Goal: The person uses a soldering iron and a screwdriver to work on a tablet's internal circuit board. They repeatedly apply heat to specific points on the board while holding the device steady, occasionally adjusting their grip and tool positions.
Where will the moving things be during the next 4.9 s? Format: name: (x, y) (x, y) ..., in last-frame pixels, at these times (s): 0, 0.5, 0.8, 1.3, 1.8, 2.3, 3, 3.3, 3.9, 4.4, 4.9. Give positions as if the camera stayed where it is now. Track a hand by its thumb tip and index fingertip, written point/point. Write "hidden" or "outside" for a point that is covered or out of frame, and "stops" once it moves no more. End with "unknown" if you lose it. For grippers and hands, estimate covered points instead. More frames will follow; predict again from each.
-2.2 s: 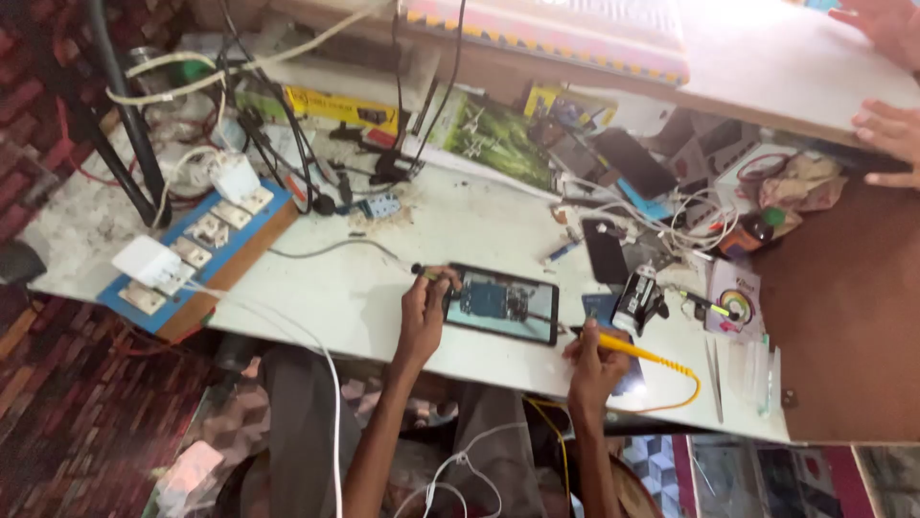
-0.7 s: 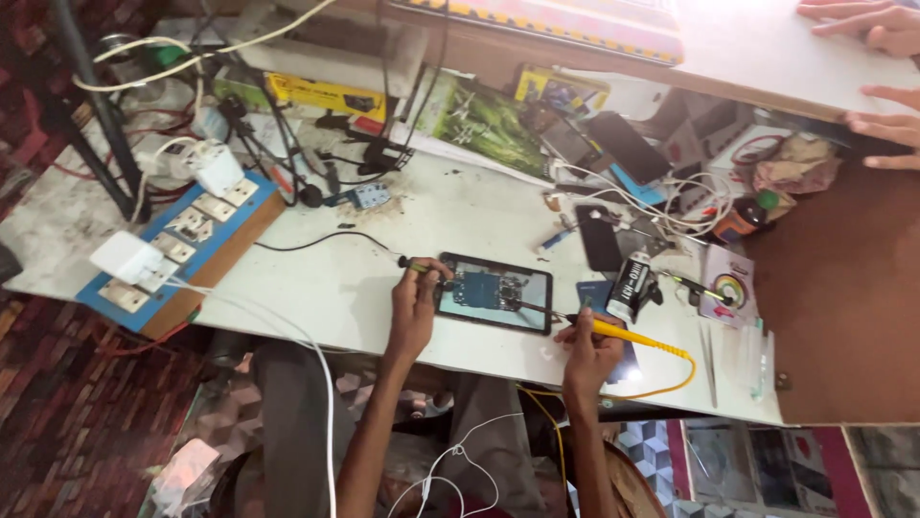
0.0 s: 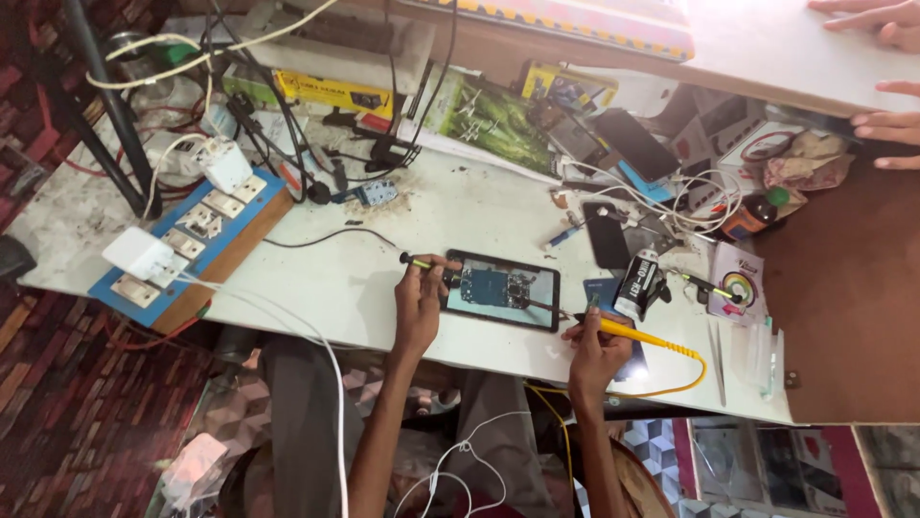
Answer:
yellow soldering iron: (612, 327) (610, 328) (608, 328) (599, 322) (592, 323) (585, 324) (590, 311) (594, 309) (602, 317) stops
green and black precision screwdriver: (425, 265) (429, 265) (430, 264) (431, 265) (425, 267) (404, 263) (417, 254) (412, 256) (417, 255) (423, 259) (436, 248)
left hand: (438, 265)/(448, 265) (439, 266)/(447, 266) (442, 263)/(450, 263) (441, 264)/(452, 266) (434, 269)/(444, 271) (415, 259)/(419, 261) (425, 253)/(430, 256) (412, 244)/(420, 245) (424, 253)/(430, 254) (433, 260)/(438, 261) (447, 249)/(451, 251)
right hand: (594, 309)/(593, 316) (591, 310)/(591, 317) (589, 310)/(589, 318) (578, 309)/(582, 313) (569, 309)/(568, 310) (563, 310)/(566, 314) (571, 291)/(573, 302) (575, 287)/(577, 297) (583, 299)/(585, 310) stops

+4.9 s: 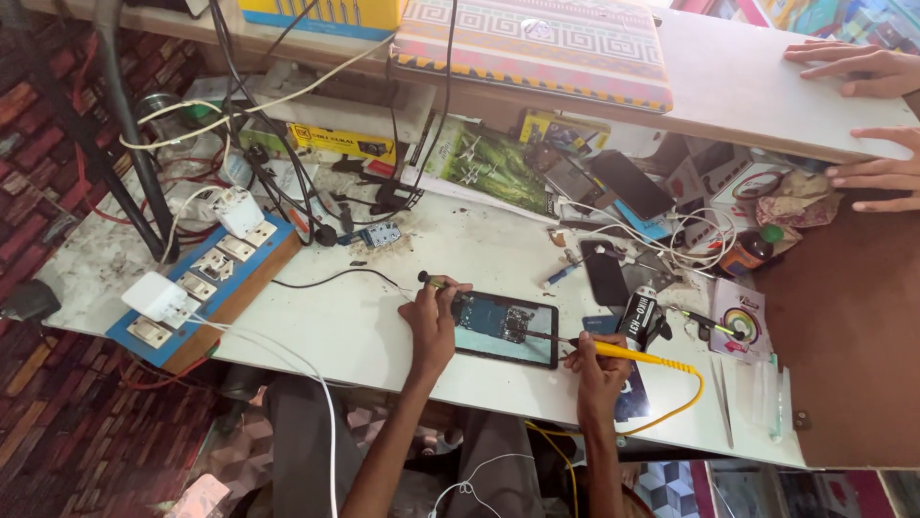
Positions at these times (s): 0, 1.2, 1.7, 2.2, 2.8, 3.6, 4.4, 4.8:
yellow soldering iron: (607, 350) (607, 344) (610, 344) (610, 342) (620, 348) (599, 310) (608, 305) (610, 351)
right hand: (583, 335)/(586, 343) (583, 330)/(585, 334) (590, 330)/(587, 334) (591, 329)/(590, 334) (604, 332)/(600, 345) (575, 297)/(587, 315) (586, 292)/(586, 307) (587, 335)/(586, 337)

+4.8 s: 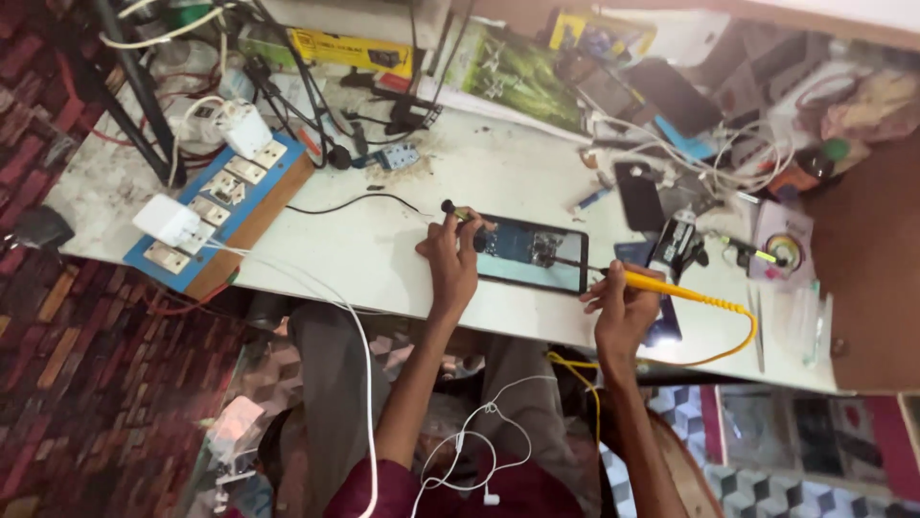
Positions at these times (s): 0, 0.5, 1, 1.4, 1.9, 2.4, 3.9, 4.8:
yellow soldering iron: (637, 281) (645, 284) (638, 289) (640, 288) (641, 280) (631, 279) (631, 279) (614, 214)
green and black precision screwdriver: (463, 216) (461, 216) (458, 218) (458, 218) (462, 215) (453, 217) (443, 218) (453, 214)
left hand: (475, 219)/(479, 218) (475, 215)/(479, 218) (473, 219)/(475, 220) (474, 220)/(478, 222) (474, 217)/(479, 218) (469, 219)/(472, 220) (453, 221)/(461, 215) (464, 218)/(469, 217)
right hand: (613, 264)/(612, 267) (633, 266)/(630, 274) (624, 270)/(615, 280) (628, 270)/(622, 278) (626, 263)/(621, 274) (614, 263)/(627, 268) (616, 261)/(632, 264) (583, 215)/(605, 219)

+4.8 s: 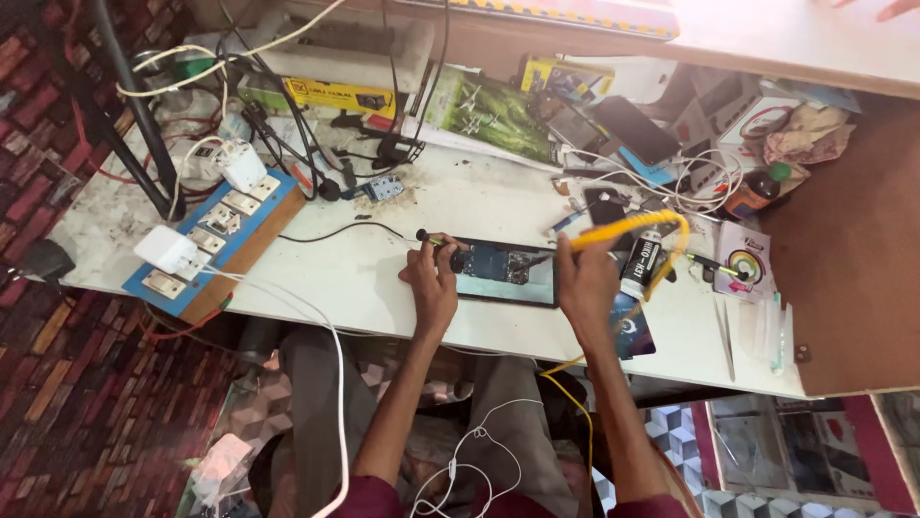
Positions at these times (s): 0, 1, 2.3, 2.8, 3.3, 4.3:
yellow soldering iron: (589, 237) (561, 231) (606, 273) (602, 282) (623, 294) (618, 303)
right hand: (560, 239)/(581, 242) (532, 233)/(556, 224) (583, 260)/(586, 266) (583, 266)/(580, 275) (618, 280)/(603, 291) (605, 288)/(593, 294)

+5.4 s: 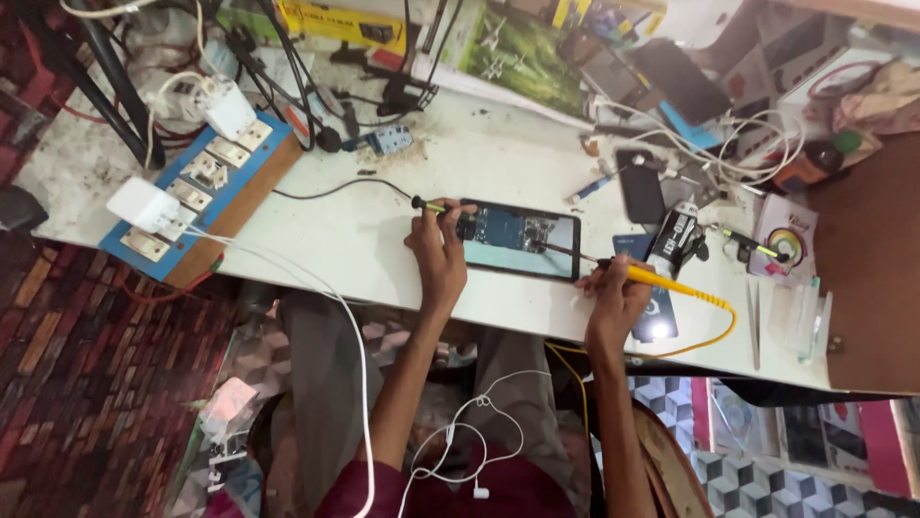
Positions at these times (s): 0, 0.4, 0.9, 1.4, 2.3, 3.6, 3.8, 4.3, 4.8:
yellow soldering iron: (635, 273) (639, 275) (634, 274) (633, 267) (619, 231) (631, 279) (628, 280) (626, 278) (608, 265)
right hand: (622, 260)/(611, 266) (628, 258)/(615, 264) (622, 255)/(607, 263) (617, 251)/(608, 261) (596, 211)/(610, 232) (621, 258)/(606, 268) (620, 257)/(604, 269) (615, 258)/(603, 267) (590, 244)/(591, 260)

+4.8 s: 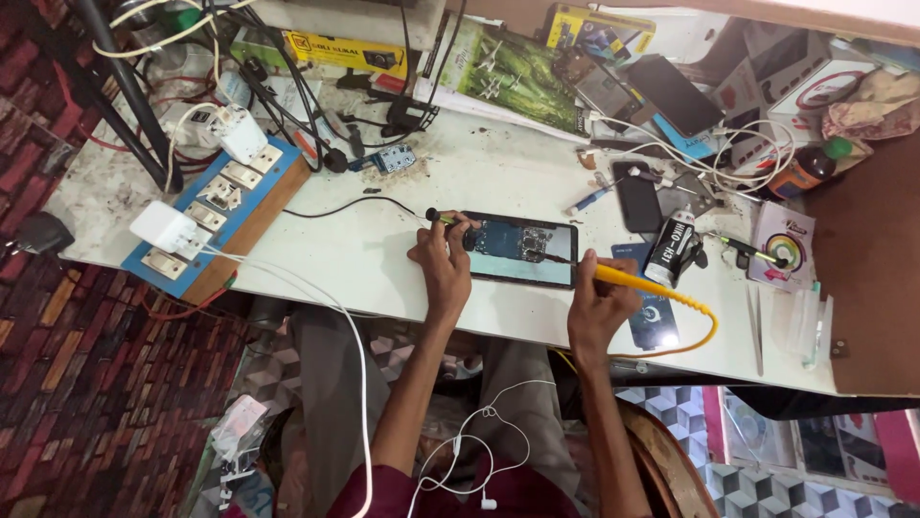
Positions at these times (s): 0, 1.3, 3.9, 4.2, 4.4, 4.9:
yellow soldering iron: (609, 275) (602, 227) (638, 282) (632, 288) stops
green and black precision screwdriver: (448, 220) (451, 220) hidden hidden hidden (434, 266)
right hand: (591, 254)/(593, 270) (572, 222)/(576, 232) (627, 261)/(616, 273) (617, 265)/(606, 274) (609, 269)/(598, 275) (617, 269)/(606, 272)

